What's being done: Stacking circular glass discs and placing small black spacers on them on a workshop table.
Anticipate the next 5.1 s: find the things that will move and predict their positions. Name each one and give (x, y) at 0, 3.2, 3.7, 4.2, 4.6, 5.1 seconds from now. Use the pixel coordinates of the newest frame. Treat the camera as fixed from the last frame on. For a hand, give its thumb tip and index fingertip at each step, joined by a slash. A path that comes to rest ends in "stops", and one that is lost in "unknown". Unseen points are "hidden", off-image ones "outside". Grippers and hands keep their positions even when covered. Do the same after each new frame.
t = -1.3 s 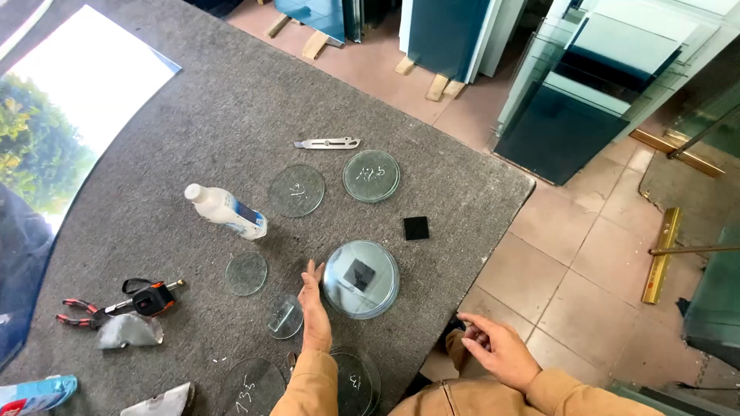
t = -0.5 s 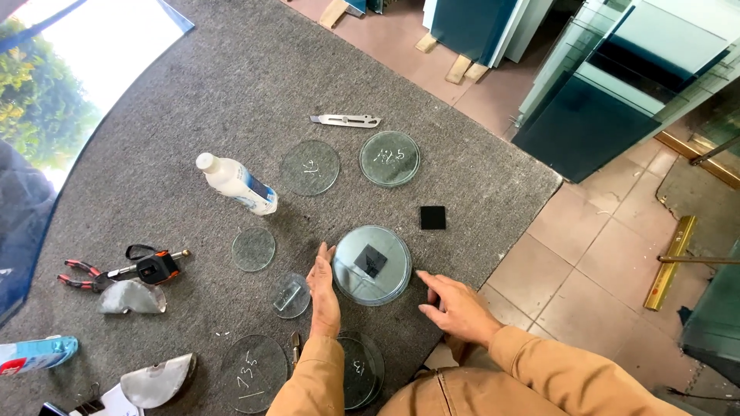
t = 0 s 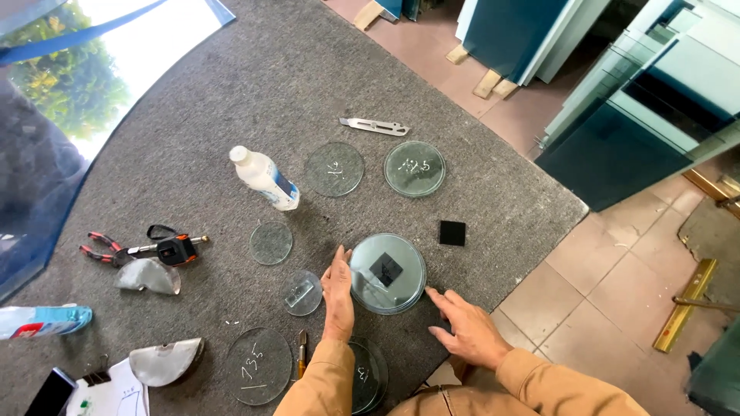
black square spacer: hidden hidden hidden outside (315, 360) (409, 335)
left hand: (342, 267)/(341, 248) outside outside outside (305, 365)/(300, 363) (399, 332)/(399, 327)

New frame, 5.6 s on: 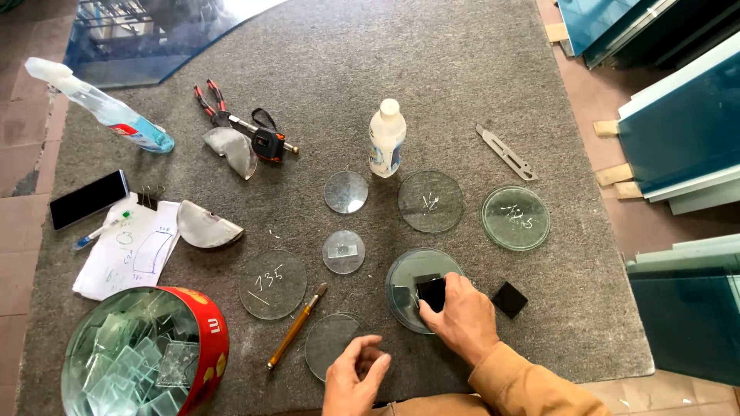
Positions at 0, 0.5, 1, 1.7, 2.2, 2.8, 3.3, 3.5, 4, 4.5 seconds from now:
glass disc marked 14: (430, 201) (430, 201) (430, 201) (430, 201) (425, 199) (465, 206) (443, 306) (434, 295) stops
left hand: (386, 357)/(382, 341) (381, 363)/(376, 344) (381, 370)/(373, 346) (381, 387)/(369, 364) (386, 381)/(373, 360) (398, 341)/(393, 327) (407, 301)/(408, 288) (399, 294)/(400, 280) (395, 293)/(394, 276) (394, 293)/(393, 275)
right hand: (422, 302)/(448, 295) (419, 293)/(448, 286) (441, 315)/(435, 271) (425, 239)/(423, 181) (423, 230)/(422, 166) (496, 181)/(499, 188) (472, 278)/(471, 282) (465, 272)/(469, 276) (462, 271)/(463, 273) (462, 270)/(462, 273)

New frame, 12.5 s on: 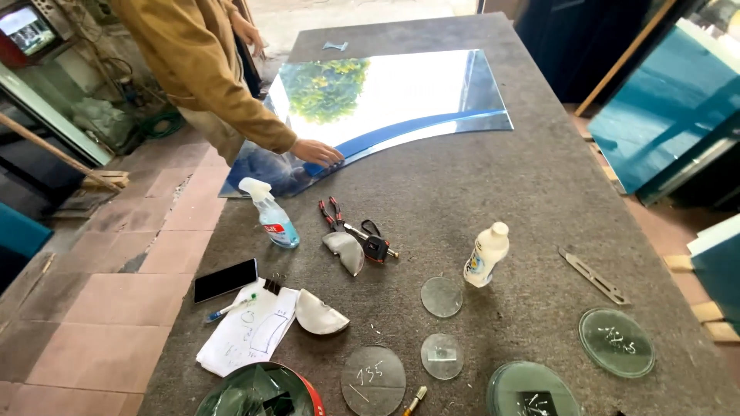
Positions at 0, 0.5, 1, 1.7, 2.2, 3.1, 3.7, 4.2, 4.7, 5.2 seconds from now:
black square spacer: hidden hidden hidden (554, 412) (538, 401) stops
pair of glass discs marked 12.5: (616, 342) (616, 342) (616, 342) (616, 342) (616, 342) (616, 342) (616, 342) (616, 342) (625, 331) (691, 376)

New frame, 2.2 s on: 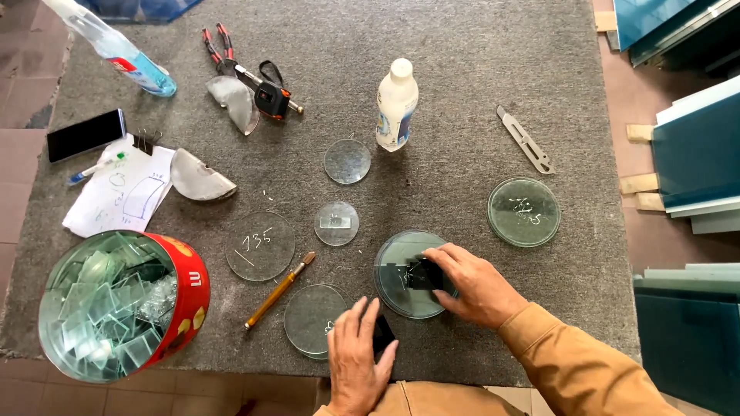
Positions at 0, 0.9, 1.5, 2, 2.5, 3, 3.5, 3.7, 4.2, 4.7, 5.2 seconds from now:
pair of glass discs marked 12.5: (524, 213) (524, 213) (524, 213) (524, 213) (533, 209) (580, 256) (581, 288) (571, 299) stops
clear glass disc: hidden hidden hidden hidden (528, 209) (528, 209) (528, 209) (528, 209) (523, 212) (529, 218) (461, 299)
left hand: (394, 341)/(374, 301) (419, 291)/(412, 258) (324, 338)/(303, 314) (379, 352)/(349, 312) (373, 352)/(341, 317) (373, 339)/(348, 310) (385, 355)/(359, 311) (388, 355)/(361, 313) (385, 363)/(362, 321) (371, 325)/(360, 301) (400, 314)/(395, 294)
right hand: (435, 293)/(422, 257) (433, 288)/(419, 243) (507, 299)/(511, 277) (505, 245)/(546, 201) (505, 234)/(554, 181) (595, 264)/(602, 262) (574, 306)/(608, 300) (579, 295)/(614, 282) (503, 225)/(557, 188) (562, 206)/(561, 210) (495, 275)/(492, 275)

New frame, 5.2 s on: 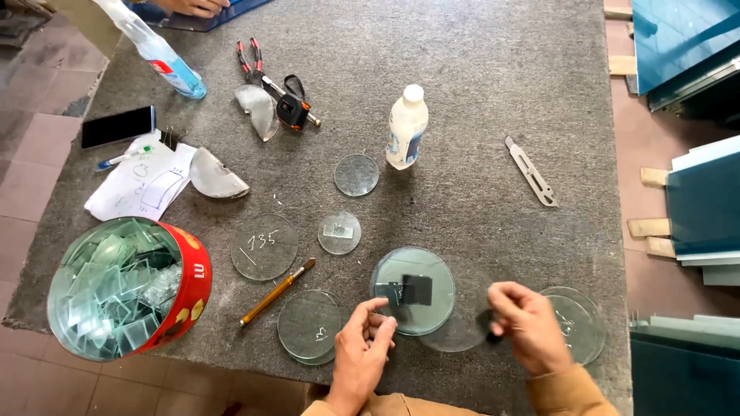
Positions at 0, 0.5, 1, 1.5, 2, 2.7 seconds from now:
clear glass disc: (452, 314) (417, 296) (415, 290) (415, 289) (415, 290) (420, 286)
left hand: (392, 322)/(389, 303) (376, 299)/(377, 279) (375, 286)/(376, 270) (375, 288)/(373, 269) (376, 289)/(373, 269) (304, 338)/(302, 319)
right hand: (489, 296)/(487, 296) (454, 285)/(455, 290) (452, 278)/(451, 284) (453, 280)/(452, 282) (455, 280)/(453, 282) (470, 344)/(472, 340)

